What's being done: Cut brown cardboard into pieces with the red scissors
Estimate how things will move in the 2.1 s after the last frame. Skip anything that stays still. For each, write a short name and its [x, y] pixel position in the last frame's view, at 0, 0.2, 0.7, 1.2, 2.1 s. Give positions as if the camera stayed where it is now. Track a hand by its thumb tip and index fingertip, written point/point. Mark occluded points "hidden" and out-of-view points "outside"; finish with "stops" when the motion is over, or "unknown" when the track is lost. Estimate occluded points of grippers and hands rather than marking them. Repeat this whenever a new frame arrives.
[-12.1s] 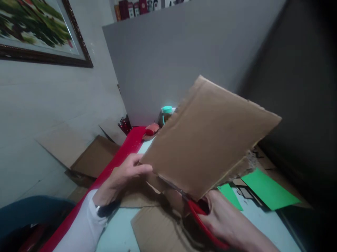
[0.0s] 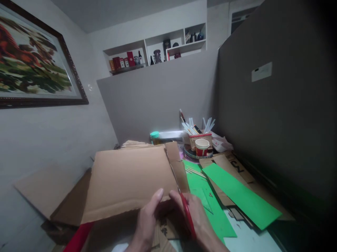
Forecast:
red scissors: [183, 200] [182, 199] [179, 194] stops
right hand: [168, 191]/[177, 213] [169, 189]/[177, 215] [166, 189]/[177, 212] [168, 184]/[175, 210] [168, 189]/[173, 204]

